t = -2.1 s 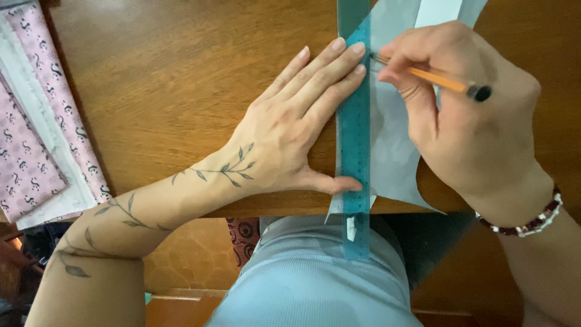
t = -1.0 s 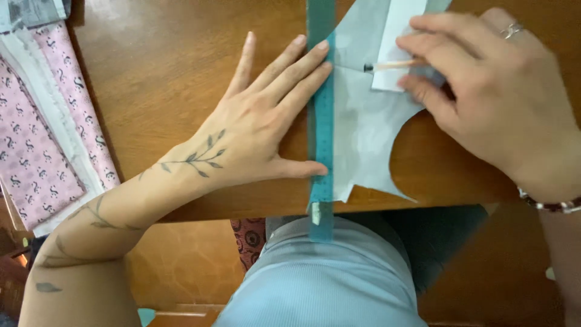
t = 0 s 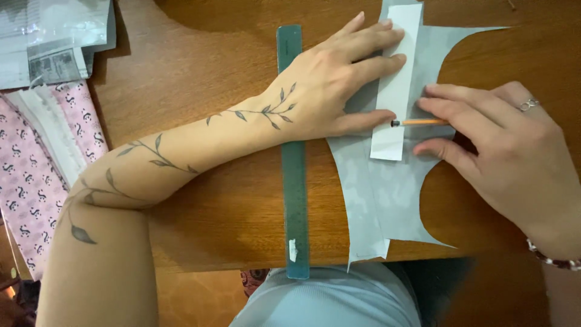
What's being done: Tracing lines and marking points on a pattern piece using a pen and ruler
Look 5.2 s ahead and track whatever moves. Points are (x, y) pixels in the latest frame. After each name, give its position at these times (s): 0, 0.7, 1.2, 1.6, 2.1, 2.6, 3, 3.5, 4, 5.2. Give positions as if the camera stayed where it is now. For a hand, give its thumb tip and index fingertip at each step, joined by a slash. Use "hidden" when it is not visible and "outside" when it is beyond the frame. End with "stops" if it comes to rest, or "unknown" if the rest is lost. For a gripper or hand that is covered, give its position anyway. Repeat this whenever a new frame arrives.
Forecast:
orange ballpoint pen: (436, 122) (426, 46) (425, 62) (441, 64) (455, 53) (431, 81) (429, 81) (427, 82) (428, 78) (425, 76)
white paper strip: (397, 84) (389, 86) (385, 82) (393, 75) (394, 69) (391, 71) (390, 72) (389, 71) (388, 69) (388, 75)
left hand: (393, 118)/(403, 59) (398, 131)/(396, 57) (389, 143)/(396, 55) (389, 148)/(396, 53) (386, 150)/(395, 54) (387, 149)/(393, 55) (387, 148)/(392, 55) (386, 147)/(392, 54) (386, 147)/(392, 54) (383, 153)/(392, 52)
right hand: (415, 144)/(425, 98) (396, 130)/(404, 24) (391, 146)/(412, 17) (408, 94)/(424, 21) (427, 60)/(428, 27) (393, 124)/(409, 23) (388, 134)/(408, 21) (387, 132)/(409, 20) (384, 140)/(413, 11) (385, 142)/(411, 13)

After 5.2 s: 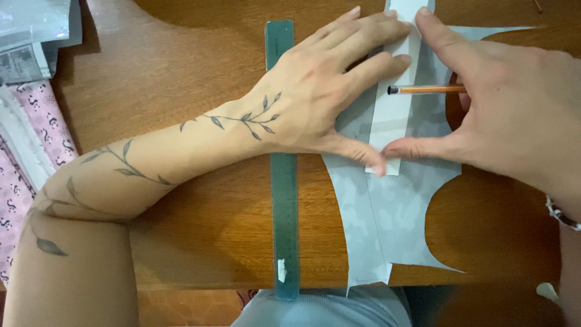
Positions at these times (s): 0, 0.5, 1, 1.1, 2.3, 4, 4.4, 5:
orange ballpoint pen: (436, 89) (438, 82) outside outside outside hidden hidden (498, 154)
left hand: (387, 182)/(401, 66) (403, 141)/(413, 59) (409, 141)/(415, 64) (406, 141)/(415, 62) (409, 141)/(415, 64) (411, 152)/(422, 50) (410, 154)/(423, 51) (408, 173)/(418, 52)
right hand: (387, 160)/(423, 15) (397, 152)/(428, 5) outside outside outside unknown

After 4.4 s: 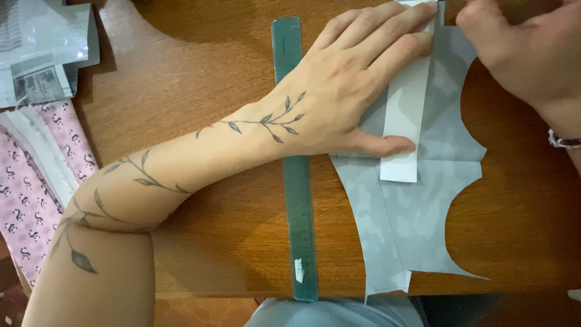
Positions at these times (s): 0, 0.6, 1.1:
orange ballpoint pen: hidden (513, 150) (501, 180)
left hand: (420, 153)/(428, 46) (418, 172)/(422, 48) (414, 172)/(424, 44)

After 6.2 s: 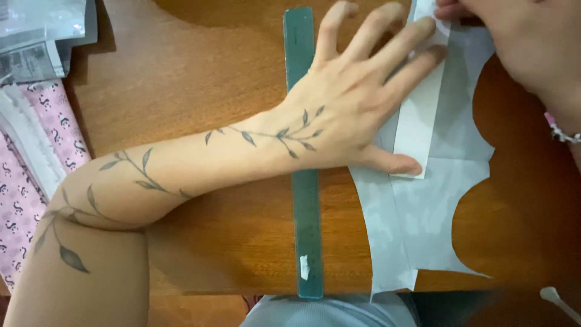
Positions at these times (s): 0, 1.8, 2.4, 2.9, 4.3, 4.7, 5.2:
orange ballpoint pen: hidden hidden (537, 228) (559, 230) outside (546, 142) (495, 146)
white paper strip: (421, 94) (421, 94) (476, 140) (530, 146) (511, 153) (515, 153) (429, 164)
left hand: (418, 173)/(433, 52) (420, 120)/(430, 44) (362, 162)/(368, 103) (371, 170)/(386, 132) (402, 230)/(438, 134) (400, 230)/(437, 129) (407, 228)/(445, 109)
right hand: outside (487, 101)/(479, 61) (460, 236)/(472, 189) (520, 188)/(515, 172) (512, 150)/(578, 64) (538, 141)/(555, 127) (433, 129)/(467, 89)

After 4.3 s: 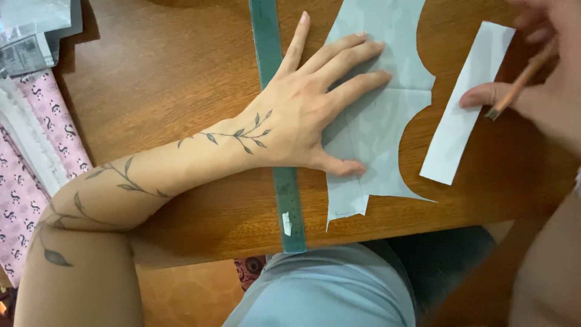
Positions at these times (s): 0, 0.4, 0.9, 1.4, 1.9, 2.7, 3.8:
orange ballpoint pen: (525, 77) (489, 82) (442, 87) (457, 137) (438, 162) stops
white paper strip: (468, 104) (476, 110) (391, 116) (393, 109) stops
left hand: (368, 174)/(386, 77) (365, 174)/(386, 72) (371, 172)/(386, 48) (371, 172)/(381, 77) (371, 169)/(381, 74) (380, 168)/(384, 75) (384, 173)/(397, 76)
right hand: (466, 98)/(510, 11) (493, 94)/(506, 78) (388, 80)/(412, 38) (396, 147)/(410, 109) (377, 162)/(394, 129) (379, 160)/(394, 131) (380, 158)/(393, 133)

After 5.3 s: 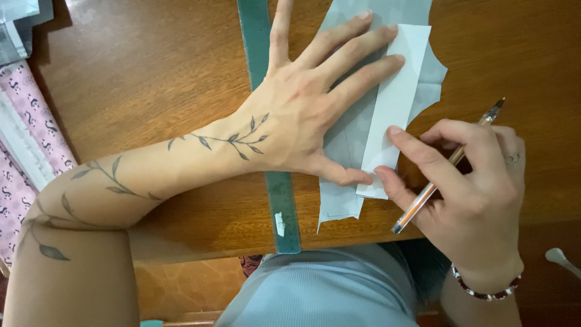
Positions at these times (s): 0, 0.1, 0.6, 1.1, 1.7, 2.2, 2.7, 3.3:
translucent blue ruler: (278, 176) (278, 176) (278, 176) (278, 176) (258, 122) (251, 111) (256, 156) (376, 88)
orange ballpoint pen: (448, 167) (452, 171) (455, 163) (454, 163) (477, 162) (367, 262) (274, 242) (378, 234)
white paper strip: (394, 112) (394, 112) (394, 111) (393, 112) (411, 96) (561, 85) stops
left hand: (382, 182)/(399, 57) (380, 184)/(399, 57) (383, 184)/(398, 56) (384, 185)/(397, 57) (276, 128)/outside (261, 142)/(257, 12) (254, 119)/(251, 34) (370, 96)/(385, 1)
right hand: (378, 161)/(396, 132) (391, 161)/(411, 132) (380, 163)/(403, 119) (381, 163)/(403, 119) (415, 142)/(446, 109) (346, 218)/(336, 201) (260, 263)/(255, 260) (352, 229)/(336, 216)

